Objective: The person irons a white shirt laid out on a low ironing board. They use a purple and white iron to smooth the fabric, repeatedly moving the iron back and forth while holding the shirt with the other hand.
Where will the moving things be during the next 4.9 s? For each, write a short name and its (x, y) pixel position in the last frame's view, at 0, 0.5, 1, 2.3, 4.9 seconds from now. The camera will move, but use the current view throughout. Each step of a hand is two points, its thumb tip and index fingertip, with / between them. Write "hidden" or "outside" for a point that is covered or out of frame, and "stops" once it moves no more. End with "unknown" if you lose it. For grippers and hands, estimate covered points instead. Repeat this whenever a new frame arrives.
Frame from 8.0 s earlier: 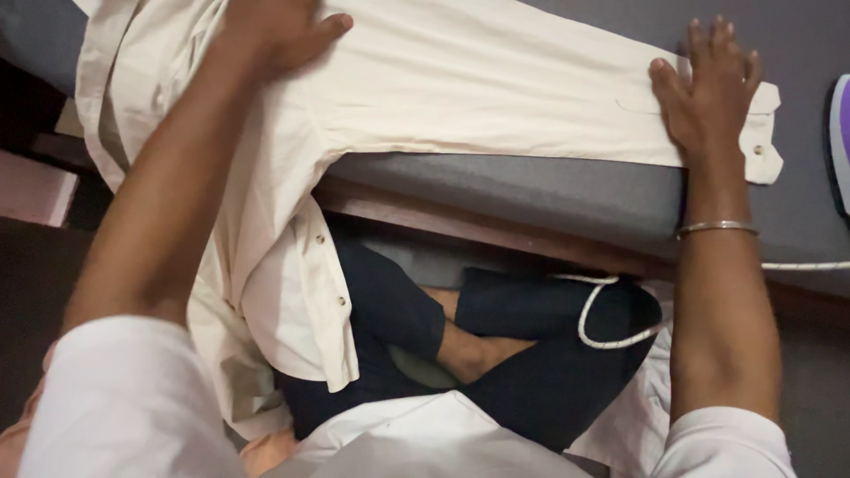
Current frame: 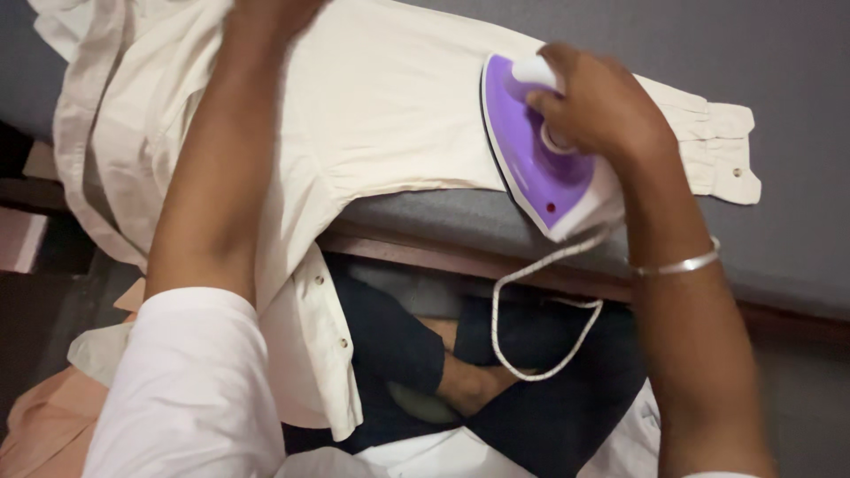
purple and white iron: (551, 146) (499, 97) (510, 135) (496, 147) (431, 100)
right hand: (527, 100)/(545, 57) (481, 42)/(502, 33) (492, 88)/(506, 75) (477, 100)/(499, 80) (409, 53)/(421, 32)

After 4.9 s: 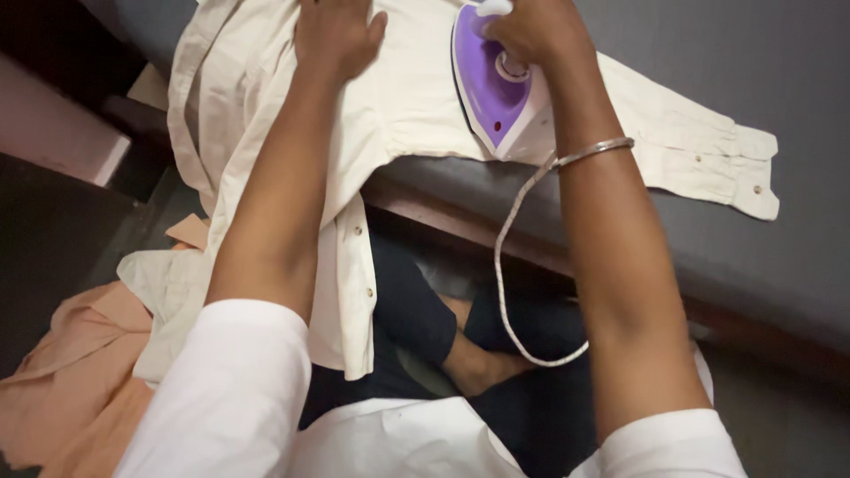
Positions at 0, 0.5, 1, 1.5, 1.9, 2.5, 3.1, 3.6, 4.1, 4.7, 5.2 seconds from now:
purple and white iron: (499, 80) (489, 59) (491, 106) (495, 133) (479, 113) (440, 53) (428, 42) (429, 92) (455, 156) (451, 149) (433, 85)
right hand: (487, 32)/(501, 17) (482, 13)/(489, 6) (488, 62)/(495, 25) (483, 91)/(495, 53) (462, 63)/(477, 26) (417, 3)/outside outside (407, 39)/(422, 3) (428, 110)/(436, 74) (424, 96)/(439, 72) (408, 26)/outside

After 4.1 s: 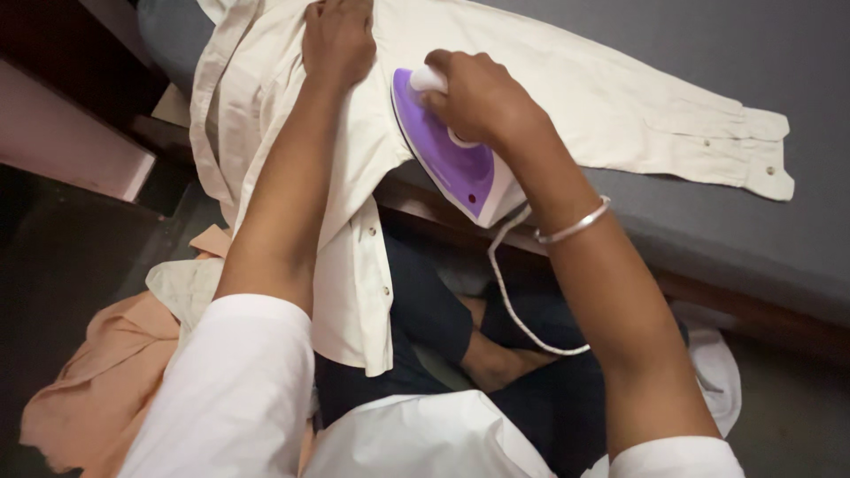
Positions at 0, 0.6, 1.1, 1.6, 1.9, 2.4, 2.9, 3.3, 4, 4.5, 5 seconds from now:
purple and white iron: (456, 145) (451, 138) (431, 76) (423, 43) (421, 46) (437, 95) (467, 144) (456, 120) (436, 66) (430, 42) (456, 103)
left hand: (365, 17)/(368, 15) (368, 16)/(371, 5) (368, 15)/outside (368, 22)/(369, 1) (366, 16)/outside (367, 21)/(370, 9) (372, 17)/(374, 7) (371, 17)/(372, 5) (367, 18)/(368, 1) (368, 20)/outside (366, 21)/(369, 5)
right hand: (424, 99)/(431, 63) (420, 87)/(434, 62) (402, 19)/outside (421, 3)/outside outside (410, 45)/(421, 10) (437, 105)/(441, 67) (431, 76)/(441, 39) (408, 15)/outside outside (433, 54)/(448, 24)

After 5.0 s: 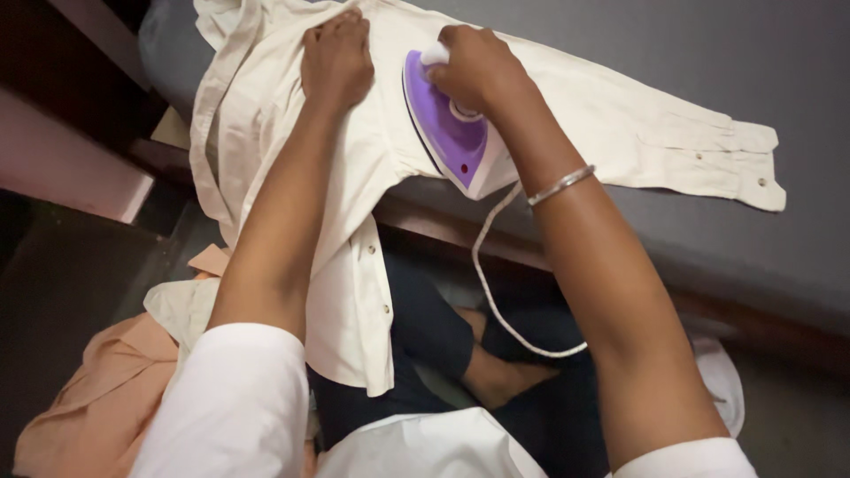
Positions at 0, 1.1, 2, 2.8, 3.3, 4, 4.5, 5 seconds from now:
purple and white iron: (456, 121) (459, 104) (456, 98) (488, 150) (474, 108) (466, 71) (483, 120) (505, 153)
right hand: (432, 73)/(446, 42) (436, 56)/(451, 20) (430, 47)/(444, 22) (468, 106)/(486, 72) (455, 59)/(470, 27) (446, 20)/outside (459, 70)/(477, 39) (479, 108)/(497, 70)

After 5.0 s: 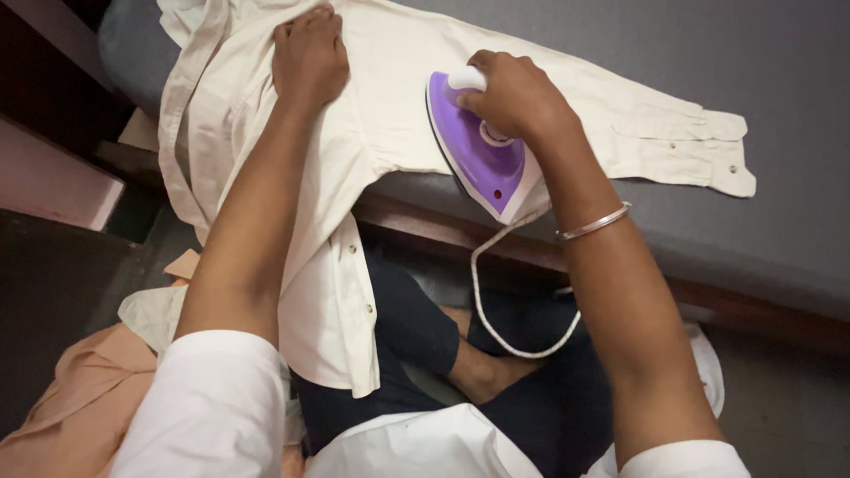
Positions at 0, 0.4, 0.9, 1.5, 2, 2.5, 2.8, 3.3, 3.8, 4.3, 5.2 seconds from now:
purple and white iron: (486, 145) (479, 120) (463, 77) (475, 105) (495, 147) (483, 103) (477, 77) (499, 114) (505, 131) (491, 96) (520, 143)
right hand: (459, 100)/(476, 62) (455, 74)/(472, 39) (443, 30)/outside (452, 60)/(471, 26) (471, 104)/(492, 71) (463, 56)/(480, 26) (457, 34)/(474, 6) (475, 69)/(498, 36) (484, 88)/(504, 56) (471, 50)/(492, 19) (501, 99)/(522, 68)

